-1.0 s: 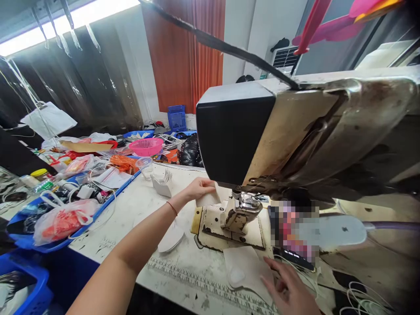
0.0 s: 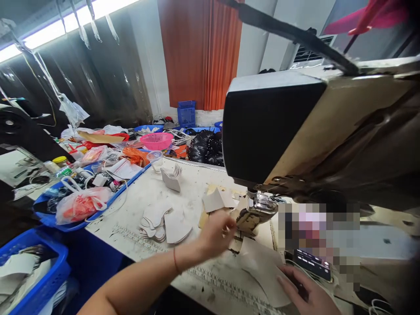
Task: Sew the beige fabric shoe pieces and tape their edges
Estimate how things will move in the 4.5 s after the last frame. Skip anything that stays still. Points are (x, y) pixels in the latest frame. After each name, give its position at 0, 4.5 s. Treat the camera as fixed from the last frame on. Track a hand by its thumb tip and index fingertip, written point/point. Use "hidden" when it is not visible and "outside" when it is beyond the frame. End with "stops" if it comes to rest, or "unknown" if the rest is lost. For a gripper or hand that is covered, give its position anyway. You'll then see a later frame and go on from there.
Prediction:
stack of large beige fabric pieces: (264, 270) outside
left hand: (233, 228)/(233, 223) (262, 279)/(266, 282)
right hand: (278, 276)/(275, 273) (290, 289)/(285, 273)

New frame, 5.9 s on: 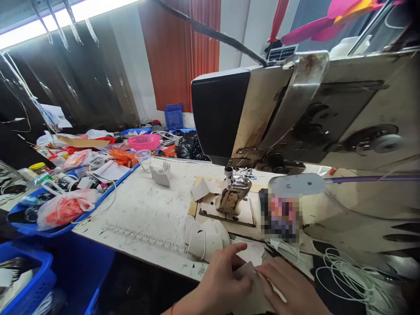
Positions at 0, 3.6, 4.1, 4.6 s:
stack of large beige fabric pieces: (251, 289) (221, 269) (215, 266) (222, 261)
banded bundle of off-white fabric pieces: (196, 240) hidden (192, 225) (195, 240)
left hand: (246, 282)/(243, 245) (207, 241)/(201, 233) (199, 236)/(202, 241) (166, 202)/(168, 206)
right hand: (263, 274)/(255, 274) (222, 255)/(215, 246) (215, 245)/(203, 234) (218, 247)/(204, 244)

